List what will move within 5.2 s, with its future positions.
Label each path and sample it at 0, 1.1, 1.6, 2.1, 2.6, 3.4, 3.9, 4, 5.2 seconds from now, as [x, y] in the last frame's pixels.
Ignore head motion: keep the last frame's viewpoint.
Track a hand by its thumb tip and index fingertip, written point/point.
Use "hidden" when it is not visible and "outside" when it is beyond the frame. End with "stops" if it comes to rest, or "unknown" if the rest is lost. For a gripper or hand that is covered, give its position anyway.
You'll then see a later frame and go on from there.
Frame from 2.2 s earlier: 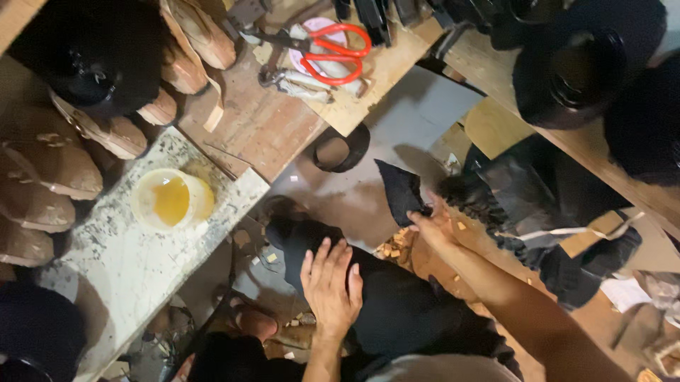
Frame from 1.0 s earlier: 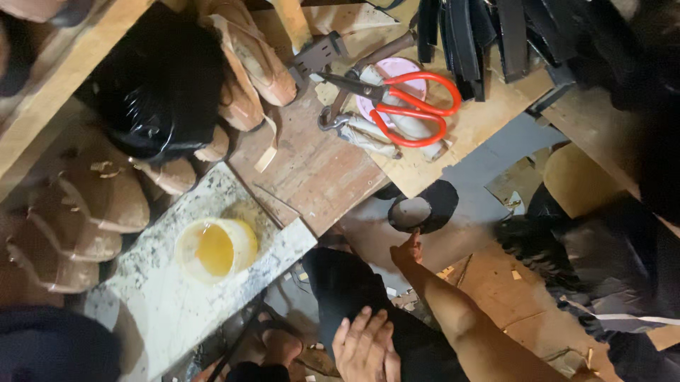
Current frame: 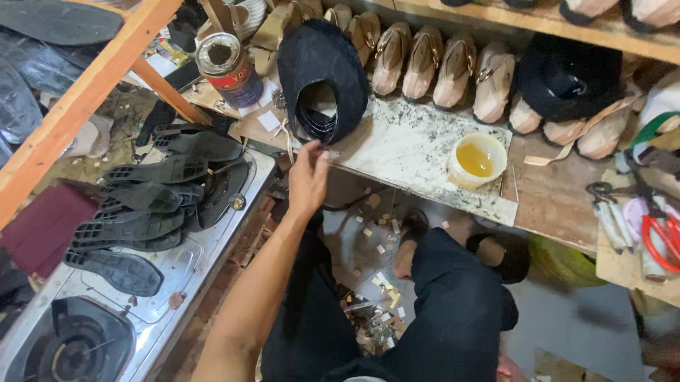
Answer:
black shoe upper: [322, 74] [286, 272] [321, 315] [357, 324] [363, 323] [264, 297] [340, 312] [345, 314] [334, 309]
left hand: [326, 150]/[317, 137] [328, 267]/[338, 268] [362, 260]/[380, 265] [369, 268]/[381, 267] [367, 262]/[380, 261] [323, 248]/[332, 253] [349, 247]/[356, 246] [353, 246]/[359, 244] [331, 245]/[335, 241]
right hand: [475, 333]/[489, 328] [467, 179]/[483, 166] [403, 290]/[389, 270] [410, 279]/[399, 273] [408, 283]/[393, 282] [448, 182]/[470, 152] [404, 276]/[397, 256] [397, 285]/[387, 262] [440, 186]/[460, 155]

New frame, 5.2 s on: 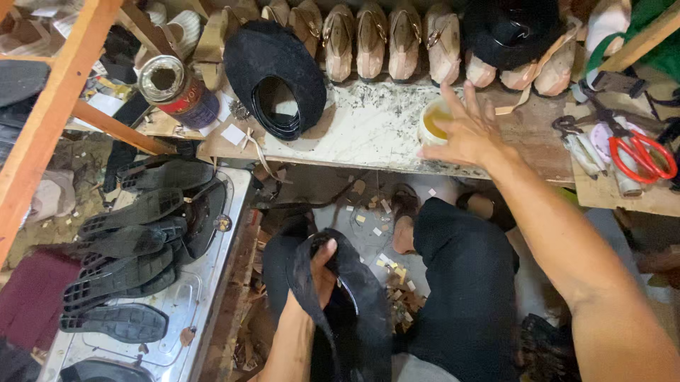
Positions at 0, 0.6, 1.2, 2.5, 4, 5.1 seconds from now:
black shoe upper: [345, 302] [363, 298] [364, 301] [344, 290] [323, 291] [325, 280]
left hand: [326, 242]/[330, 237] [349, 237]/[356, 238] [348, 247]/[357, 240] [351, 234]/[363, 228] [346, 257]/[358, 259] [350, 246]/[366, 242]
right hand: [417, 158]/[429, 123] [401, 267]/[383, 246] [403, 249]/[377, 244] [400, 243]/[372, 231] [435, 159]/[450, 163] [404, 267]/[385, 261]

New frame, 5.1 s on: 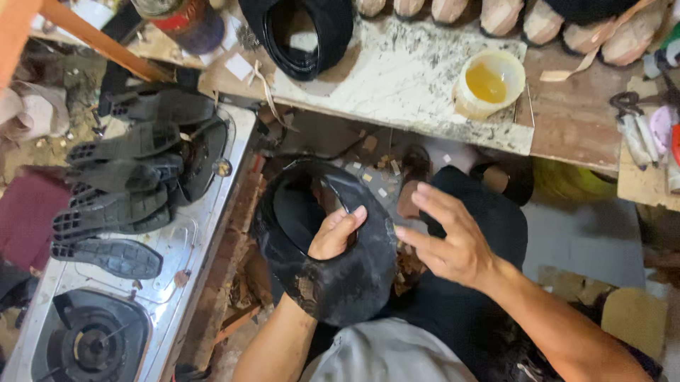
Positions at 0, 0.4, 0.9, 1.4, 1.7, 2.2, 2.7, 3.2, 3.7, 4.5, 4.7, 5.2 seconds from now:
black shoe upper: [329, 244] [326, 237] [324, 255] [325, 243] [336, 250] [315, 244] [326, 253] [326, 253] [326, 256] [311, 273] [319, 265] [314, 258]
left hand: [361, 211]/[378, 209] [352, 208]/[365, 212] [349, 229]/[356, 240] [350, 219]/[361, 231] [367, 225]/[383, 238] [341, 210]/[356, 214] [361, 236]/[374, 240] [360, 243]/[376, 238] [366, 251]/[381, 244] [343, 231]/[356, 241] [349, 230]/[360, 236] [345, 232]/[364, 230]
right hand: [415, 241]/[397, 233] [390, 254]/[386, 210] [450, 118]/[472, 82] [423, 248]/[410, 225] [411, 247]/[390, 233] [410, 252]/[395, 248] [449, 146]/[457, 117] [421, 238]/[405, 221] [422, 241]/[407, 243] [459, 154]/[455, 133] [466, 118]/[481, 79] [444, 209]/[439, 195]

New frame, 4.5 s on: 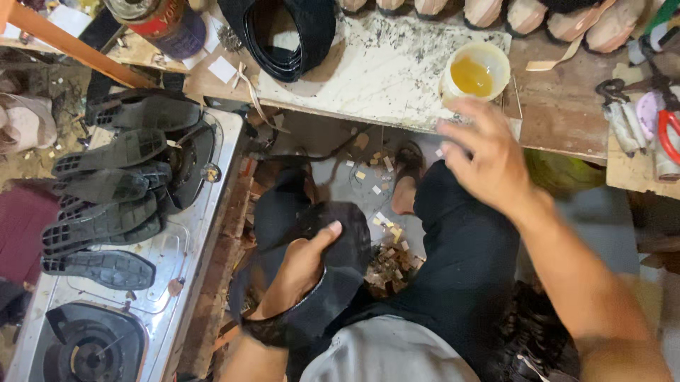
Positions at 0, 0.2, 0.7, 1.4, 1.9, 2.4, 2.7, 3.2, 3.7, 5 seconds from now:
black shoe upper: [304, 276] [313, 267] [307, 261] [305, 266] [300, 266] [308, 268] [309, 248] [300, 244] [348, 243] [345, 245]
left hand: [335, 232]/[348, 241] [341, 230]/[353, 236] [337, 232]/[356, 229] [341, 244]/[358, 238] [337, 230]/[351, 226] [345, 235]/[358, 232] [292, 207]/[305, 202] [297, 211]/[298, 191] [354, 216]/[358, 212] [352, 215]/[358, 198]
right hand: [447, 149]/[442, 128] [454, 112]/[467, 72] [434, 206]/[429, 191] [412, 252]/[397, 251] [407, 248]/[391, 245] [409, 230]/[387, 225] [431, 178]/[424, 157] [460, 96]/[475, 73] [400, 230]/[388, 203] [401, 242]/[393, 220]

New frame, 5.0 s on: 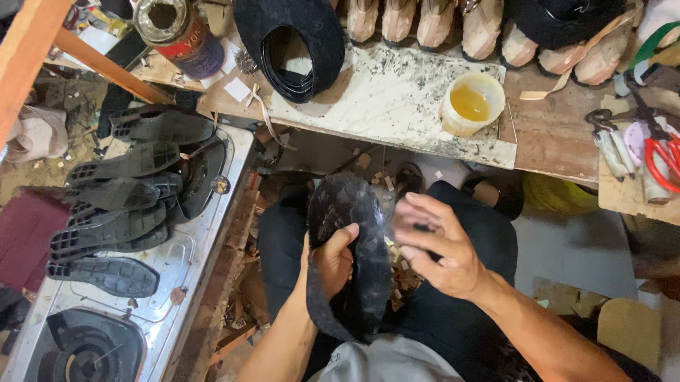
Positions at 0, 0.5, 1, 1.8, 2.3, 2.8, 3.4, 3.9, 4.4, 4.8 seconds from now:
black shoe upper: [348, 257] [346, 252] [350, 258] [346, 257] [342, 253] [342, 252] [346, 253] [339, 247] [311, 252] [310, 251]
left hand: [355, 228]/[361, 212] [353, 226]/[354, 242] [359, 230]/[367, 232] [355, 229]/[368, 228] [365, 242]/[368, 253] [363, 235]/[355, 256] [372, 236]/[372, 252] [363, 226]/[357, 251] [348, 243]/[354, 246] [341, 239]/[347, 242]
right hand: [402, 255]/[396, 232] [454, 138]/[467, 118] [402, 250]/[390, 229] [406, 250]/[392, 242] [431, 147]/[441, 120] [455, 164]/[465, 166] [413, 254]/[395, 249] [397, 268]/[392, 233] [440, 129]/[458, 98] [453, 144]/[469, 125]

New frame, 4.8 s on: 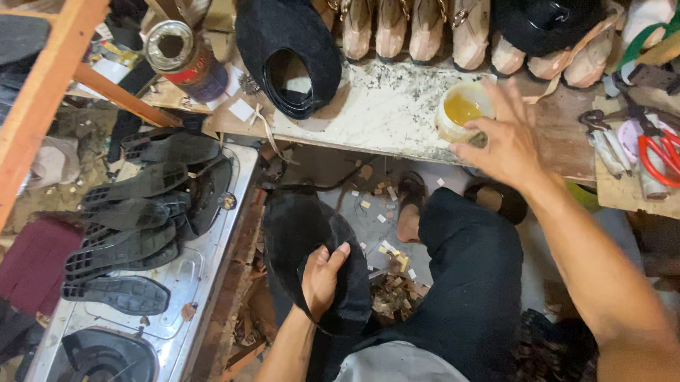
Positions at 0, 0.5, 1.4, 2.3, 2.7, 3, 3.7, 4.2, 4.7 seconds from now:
black shoe upper: [317, 262] [336, 245] [334, 260] [360, 253] [367, 256] [368, 263] [334, 268] [316, 260] [391, 236]
left hand: [346, 248]/[352, 251] [371, 238]/[382, 238] [370, 245]/[380, 243] [369, 244]/[378, 236] [374, 253]/[378, 255] [371, 247]/[379, 255] [375, 252]/[386, 241] [370, 247]/[380, 245] [394, 262]/[399, 257]
right hand: [450, 151]/[465, 132] [409, 270]/[385, 258] [401, 266]/[398, 239] [404, 278]/[389, 280] [412, 256]/[398, 253] [412, 261]/[393, 262] [412, 265]/[393, 262] [396, 312]/[408, 247] [471, 300]/[501, 261]

